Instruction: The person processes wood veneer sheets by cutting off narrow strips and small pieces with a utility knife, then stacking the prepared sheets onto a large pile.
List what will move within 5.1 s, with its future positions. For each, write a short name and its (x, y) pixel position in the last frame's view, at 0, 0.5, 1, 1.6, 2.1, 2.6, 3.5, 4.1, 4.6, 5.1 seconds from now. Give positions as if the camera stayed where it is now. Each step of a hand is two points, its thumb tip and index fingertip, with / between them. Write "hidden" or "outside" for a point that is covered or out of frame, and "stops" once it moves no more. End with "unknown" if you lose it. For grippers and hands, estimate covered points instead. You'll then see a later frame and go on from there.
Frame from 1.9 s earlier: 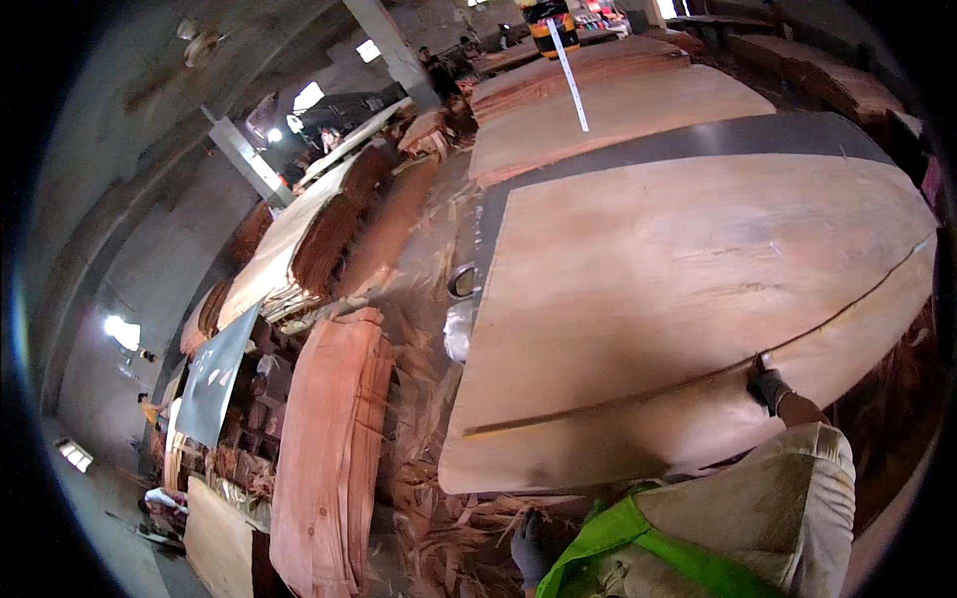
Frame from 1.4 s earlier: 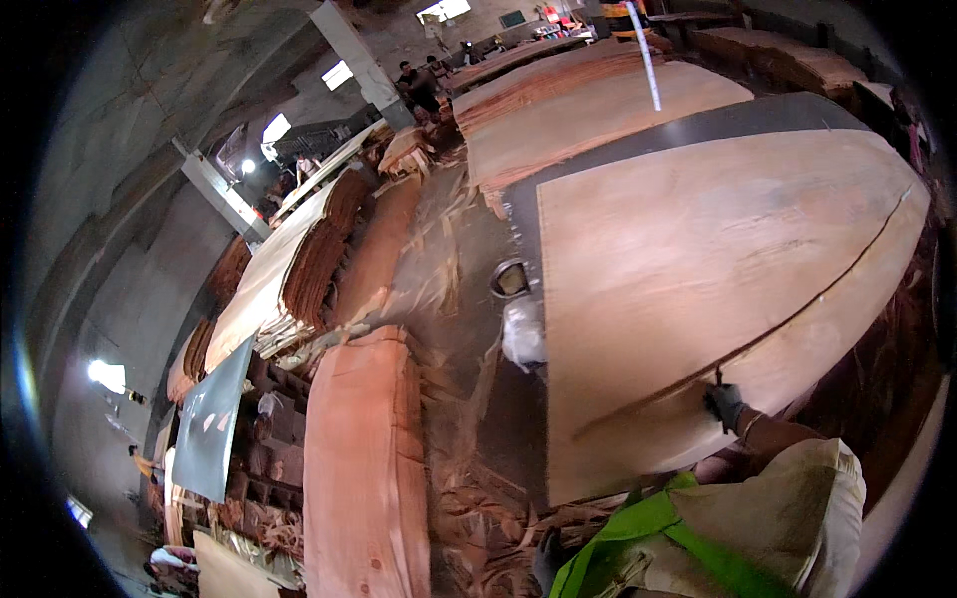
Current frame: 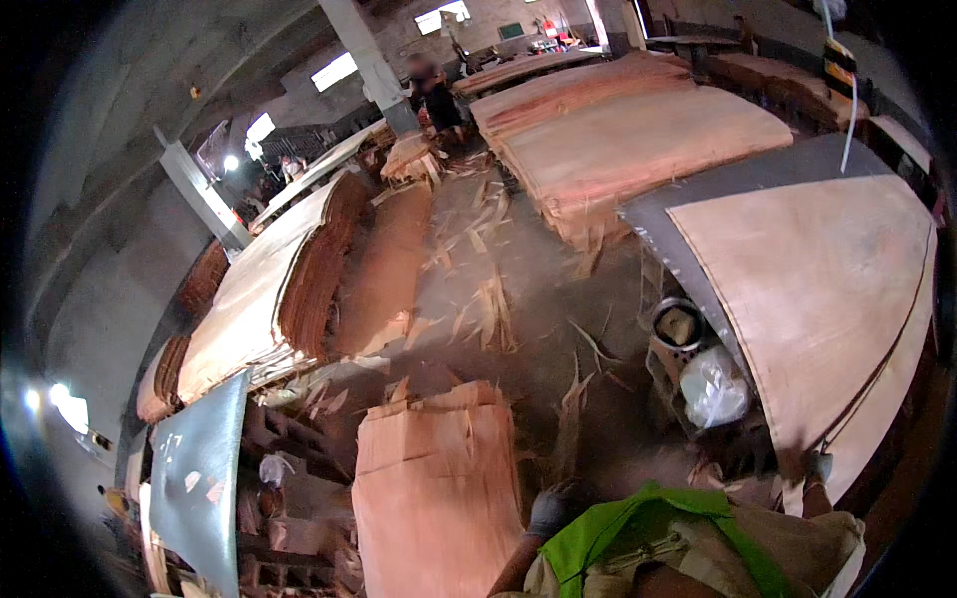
large pale wood veneer sheet: (822, 299) (822, 299) (822, 299) (784, 291) (776, 279) (787, 280) (820, 331) (818, 318) (828, 325) (828, 325)
long thin bamboo stick: (902, 336) (871, 328) (858, 316) (817, 281) (811, 274) (811, 289) hidden hidden (682, 326) (682, 326)
small dark utility knife: (822, 447) (807, 452) (790, 456) (747, 414) (745, 403) hidden hidden (711, 365) (765, 388) (759, 400)
left hand: (578, 502)/(579, 484) (568, 422)/(572, 411) (653, 304)/(658, 307) (670, 223)/(671, 231) (677, 215)/(666, 216) (669, 220)/(669, 229) (758, 399)/(755, 398) (744, 323)/(746, 325) (712, 284)/(714, 268) (705, 272)/(706, 258)
right hand: (817, 451)/(818, 456) (788, 441)/(794, 454) (779, 452)/(776, 453) (731, 410)/(729, 412) (733, 398)/(730, 402) (713, 412)/(714, 414) (703, 384)/(706, 381) (699, 373)/(699, 368) (753, 391)/(754, 390) (746, 403)/(745, 411)

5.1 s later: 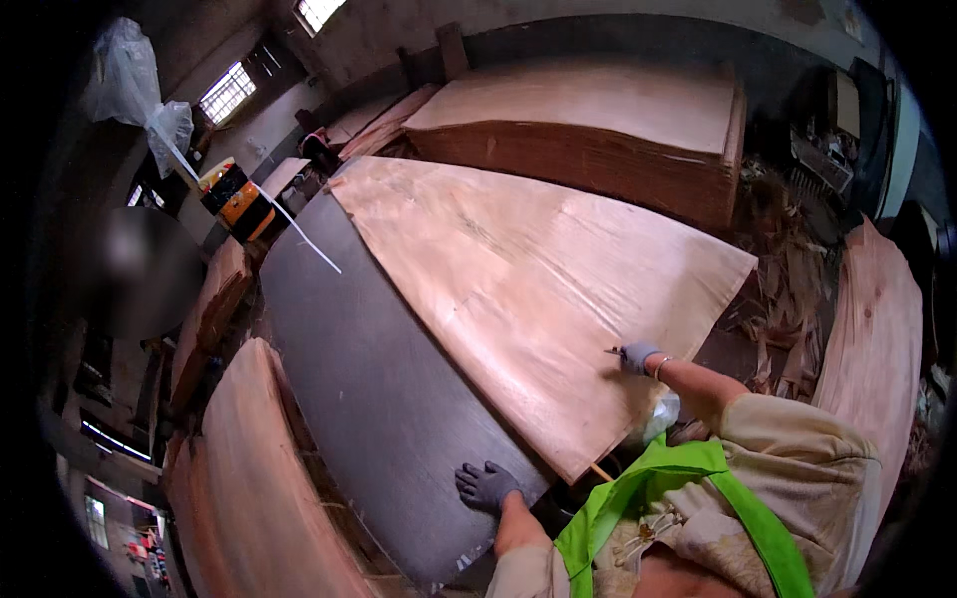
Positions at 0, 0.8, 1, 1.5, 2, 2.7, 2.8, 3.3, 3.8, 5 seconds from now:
small dark utility knife: (613, 351) (611, 354) (608, 355) (609, 353) (617, 347) (600, 331) (595, 335) (596, 335) (597, 332) (627, 349)
right hand: (624, 364)/(627, 362) (614, 364)/(624, 356) (615, 366)/(624, 358) (618, 363)/(628, 354) (622, 356)/(623, 349) (603, 326)/(604, 320) (601, 329)/(603, 322) (603, 329)/(606, 325) (602, 328)/(605, 322) (632, 342)/(625, 343)

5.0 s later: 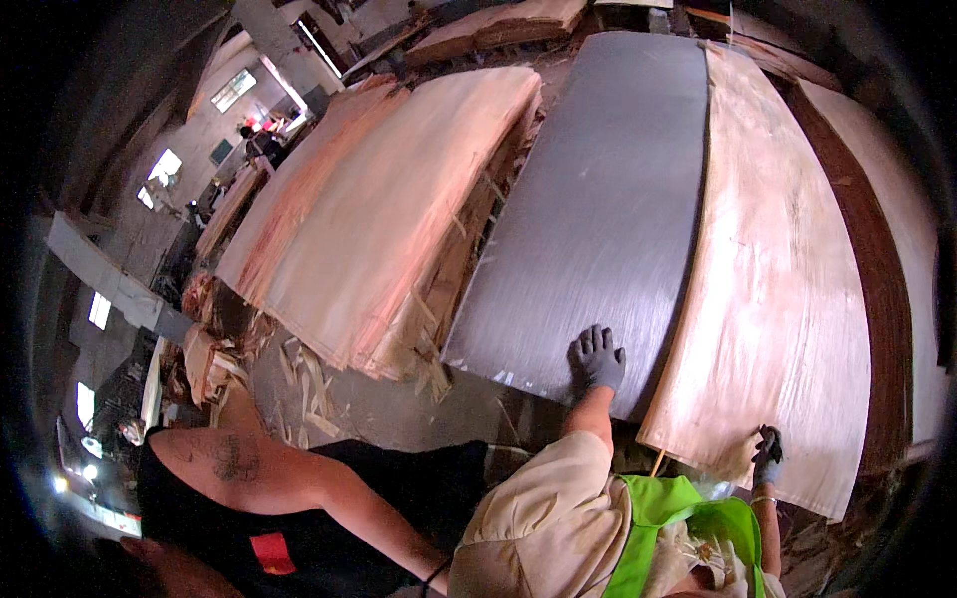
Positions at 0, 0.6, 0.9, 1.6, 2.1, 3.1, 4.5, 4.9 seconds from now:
small dark utility knife: (761, 431) (761, 433) (763, 431) (759, 432) (762, 431) (760, 425) (755, 414) (760, 411)
right hand: (769, 433)/(765, 426) (765, 435)/(761, 430) (768, 434)/(763, 428) (764, 438)/(760, 433) (761, 434)/(761, 432) (754, 428)/(757, 424) (753, 424)/(755, 419) (750, 420)/(759, 406)

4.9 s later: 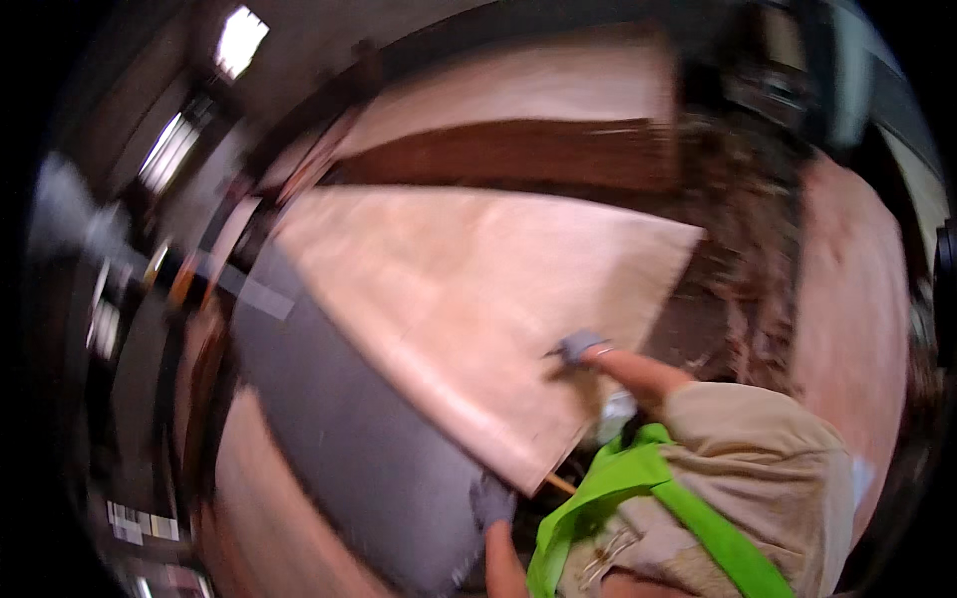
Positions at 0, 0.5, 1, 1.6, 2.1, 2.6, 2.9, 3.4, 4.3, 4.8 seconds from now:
small dark utility knife: (552, 353) (564, 335) stops
right hand: (555, 369)/(548, 351) (573, 349)/(575, 339) (578, 333)/(580, 325) stops

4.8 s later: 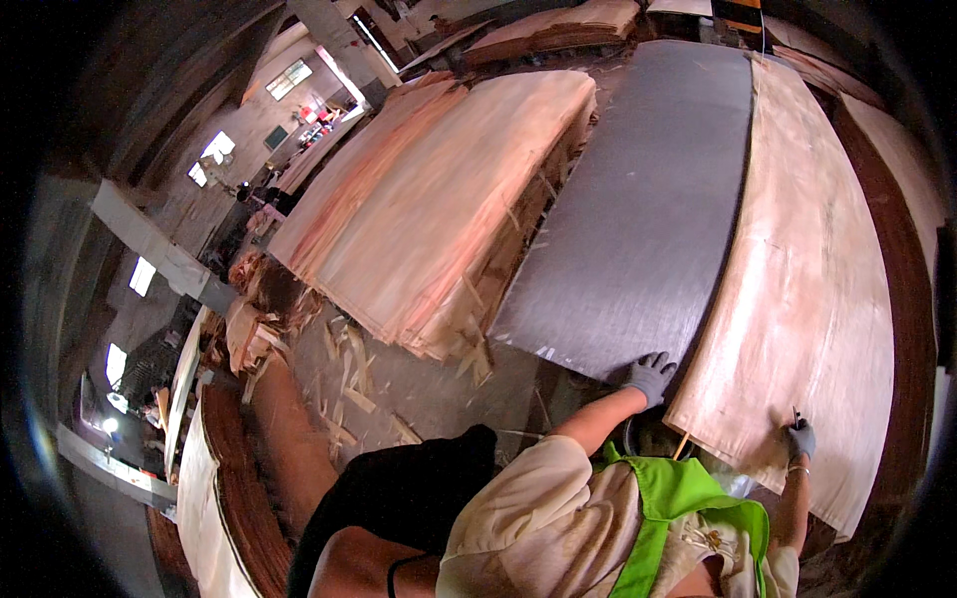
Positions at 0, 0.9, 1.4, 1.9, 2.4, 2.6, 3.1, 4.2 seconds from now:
left hand: (661, 400)/(673, 364) (661, 401)/(673, 364) (660, 401)/(673, 363) (659, 400)/(671, 363) (660, 399)/(674, 364) (652, 398)/(665, 363) (653, 399)/(667, 363) (628, 450)/(626, 445)

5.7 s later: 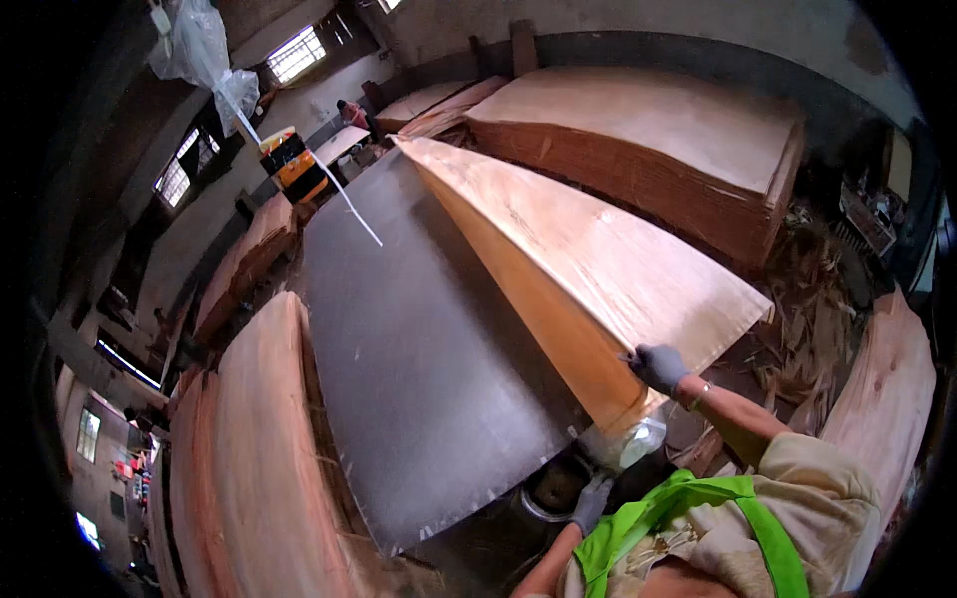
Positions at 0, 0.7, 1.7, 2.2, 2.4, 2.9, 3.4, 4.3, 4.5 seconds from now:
large pale wood veneer sheet: (591, 277) (663, 212) (710, 112) (707, 93) (714, 88) (717, 86) (721, 87) (713, 100) (715, 100)
small dark utility knife: (630, 356) (751, 234) (802, 103) (792, 83) (789, 80) (773, 76) (773, 86) (775, 108) (777, 112)
left hand: (613, 479)/(617, 474) (738, 391)/(734, 383) (743, 248)/(749, 245) (718, 224)/(717, 218) (712, 201)/(707, 196) (720, 146)/(711, 151) (731, 165)/(725, 171) (738, 190)/(730, 199) (739, 177)/(732, 185)
right hand: (634, 366)/(643, 364) (755, 245)/(756, 242) (798, 110)/(802, 116) (794, 89)/(798, 93) (788, 85)/(789, 87) (774, 79)/(773, 78) (772, 84)/(777, 88) (776, 107)/(776, 108) (778, 113)/(777, 113)

